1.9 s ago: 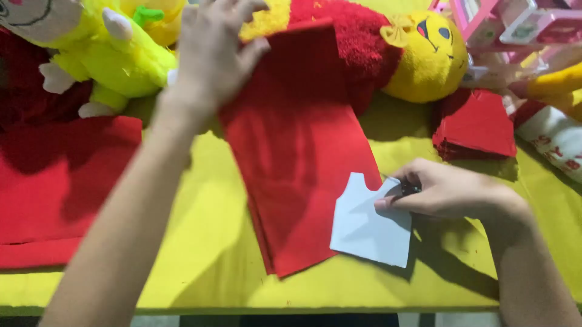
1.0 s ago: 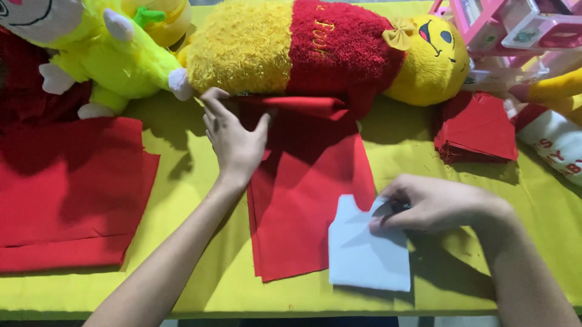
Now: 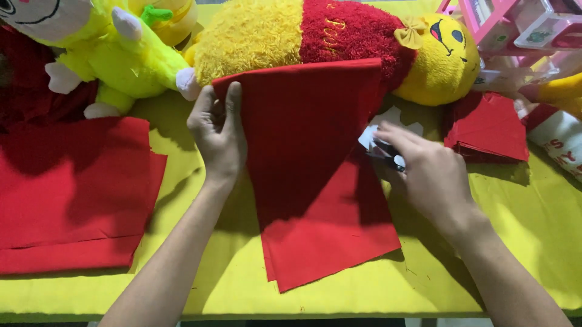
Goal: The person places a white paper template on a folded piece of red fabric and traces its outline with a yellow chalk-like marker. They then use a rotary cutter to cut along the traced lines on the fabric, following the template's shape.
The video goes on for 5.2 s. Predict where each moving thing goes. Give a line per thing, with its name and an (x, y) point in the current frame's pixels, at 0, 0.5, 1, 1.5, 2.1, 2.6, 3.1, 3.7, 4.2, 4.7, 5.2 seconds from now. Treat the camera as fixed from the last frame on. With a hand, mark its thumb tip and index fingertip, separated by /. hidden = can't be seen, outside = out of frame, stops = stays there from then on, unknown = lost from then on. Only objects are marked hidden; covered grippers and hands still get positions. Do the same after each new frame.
long folded red fabric strip: (311, 163) (316, 169) (317, 140) (307, 139) (305, 145) (306, 140) stops
white paper template: (389, 138) (389, 138) (389, 138) (389, 138) (389, 138) (389, 138) (436, 154) (421, 155) (416, 121) (360, 201) (359, 199)
red and green thread snips: (391, 154) (394, 109) (440, 54) (392, 132) (382, 143) (475, 109) (496, 111) (501, 111) (481, 115) (435, 127) (424, 139)
yellow tailor's chalk: hidden hidden hidden hidden hidden (452, 94) (473, 87) (477, 89) (454, 90) (407, 117) (401, 136)
left hand: (234, 86)/(236, 108) (261, 102)/(266, 95) (241, 99)/(259, 96) (268, 125)/(243, 96) (270, 138)/(230, 97) (407, 163)/(400, 139) (434, 156)/(419, 110) (411, 166)/(417, 140) (368, 141)/(367, 133) (363, 228)/(374, 179) (370, 230)/(361, 176)
right hand: (385, 161)/(375, 132) (355, 106)/(363, 109) (396, 32)/(401, 53) (388, 138)/(387, 120) (392, 154)/(393, 136) (473, 96)/(464, 107) (499, 88)/(480, 96) (510, 88)/(480, 97) (480, 89)/(458, 100) (423, 113)/(421, 127) (410, 131)/(416, 139)

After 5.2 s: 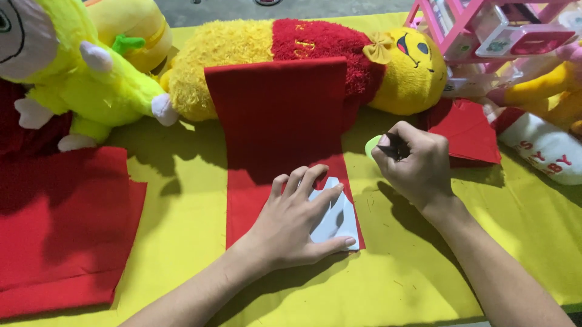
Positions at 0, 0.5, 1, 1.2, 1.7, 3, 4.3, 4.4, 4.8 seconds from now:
red and green thread snips: (397, 149) (377, 154) (383, 150) (388, 145) (385, 145) (372, 151) (367, 156) (368, 155) (372, 181)
yellow tailor's chalk: (375, 147) (368, 151) (365, 145) (367, 138) (365, 137) (358, 142) (361, 140) (361, 140) (347, 170)
left hand: (350, 244)/(338, 190) (336, 247)/(335, 189) (339, 248)/(338, 189) (337, 247)/(337, 191) (336, 244)/(337, 193) (337, 251)/(345, 213) (337, 250)/(344, 219) stops
right hand: (383, 142)/(389, 149) (368, 155)/(379, 154) (370, 144)/(377, 147) (372, 132)/(380, 141) (371, 136)/(380, 140) (366, 152)/(372, 145) (368, 158)/(375, 147) (368, 159)/(374, 145) (352, 180)/(359, 171)

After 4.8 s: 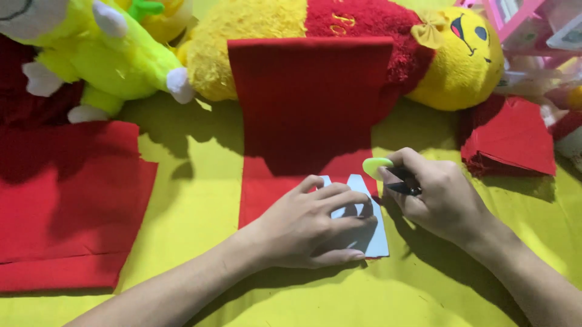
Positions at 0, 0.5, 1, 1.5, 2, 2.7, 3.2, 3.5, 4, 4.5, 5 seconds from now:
red and green thread snips: (405, 183) (415, 192) (406, 196) (407, 200) (407, 198) (403, 201) (408, 197) (405, 202) (407, 199) stops
yellow tailor's chalk: (377, 168) (392, 178) (382, 190) (382, 199) (381, 197) (379, 199) (383, 195) (380, 200) stops
right hand: (381, 179)/(391, 170) (389, 184)/(376, 162) (384, 197)/(376, 183) (381, 202)/(382, 200) (380, 202)/(381, 196) (381, 205)/(377, 196) (386, 200)/(383, 194) (396, 206)/(378, 195) (410, 205)/(381, 191) (379, 202)/(383, 198) (378, 202)/(380, 193)

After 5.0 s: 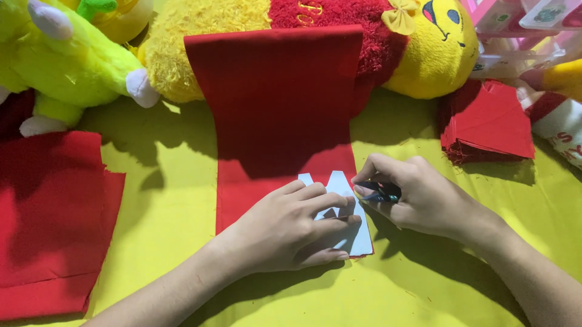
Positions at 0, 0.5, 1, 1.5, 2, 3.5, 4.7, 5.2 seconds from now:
red and green thread snips: (383, 193) (365, 175) (384, 160) (373, 171) (370, 175) (376, 169) (361, 175) (399, 149)
yellow tailor's chalk: (358, 193) (350, 174) (362, 151) (352, 168) (350, 171) (350, 157) (332, 161) (380, 131)
left hand: (348, 258)/(346, 226) (350, 258)/(349, 224) (349, 261)/(353, 227) (350, 258)/(356, 218) (349, 257)/(354, 222) (348, 257)/(352, 223) stops
right hand: (359, 199)/(360, 189) (349, 179)/(352, 169) (361, 156)/(365, 147) (349, 174)/(353, 161) (354, 180)/(353, 165) (350, 164)/(339, 140) (343, 166)/(331, 151) (386, 140)/(382, 124)

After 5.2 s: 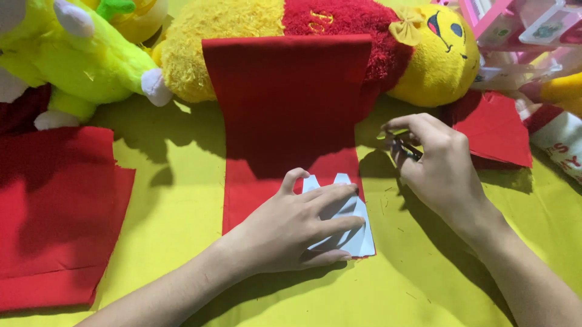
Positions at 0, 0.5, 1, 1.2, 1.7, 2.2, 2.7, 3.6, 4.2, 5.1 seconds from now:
red and green thread snips: (406, 150) (391, 159) (370, 157) stops
yellow tailor's chalk: (386, 135) (398, 121) (390, 118) (375, 136) (324, 158) (327, 147) (330, 162) (329, 166) (331, 163) (332, 177)
left hand: (353, 255)/(356, 225) (351, 254)/(356, 225) (350, 256)/(355, 225) (347, 254)/(349, 224) (354, 262)/(349, 214) (357, 270)/(348, 209) (358, 268)/(348, 210) (357, 265)/(348, 208) stops
right hand: (391, 145)/(388, 129) (377, 159)/(399, 110) (370, 144)/(392, 108) (384, 137)/(375, 127) (331, 160)/(318, 153) (342, 143)/(326, 141) (337, 160)/(319, 155) (340, 162)/(317, 160) (337, 158)/(319, 154) (340, 171)/(325, 169)

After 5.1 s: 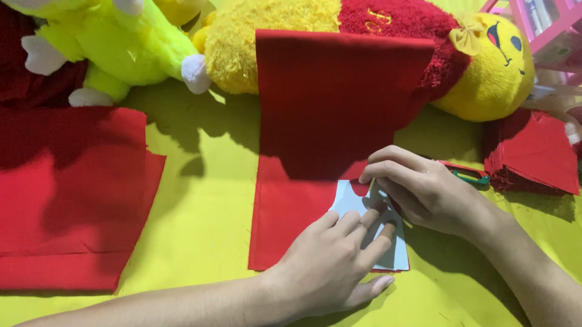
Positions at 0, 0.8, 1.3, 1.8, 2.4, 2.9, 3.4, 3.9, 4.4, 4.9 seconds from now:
yellow tailor's chalk: (371, 187) (367, 191) (376, 174) (366, 191) (365, 191) (362, 189) (367, 182) (362, 189) (363, 186) (361, 170)
right hand: (381, 181)/(365, 178) (375, 191)/(362, 186) (383, 170)/(373, 169) (376, 190)/(365, 185) (376, 195)/(361, 185) (362, 187)/(366, 191) (367, 182)/(369, 183) (366, 189)/(359, 181) (358, 182)/(364, 193) (358, 164)/(360, 174)

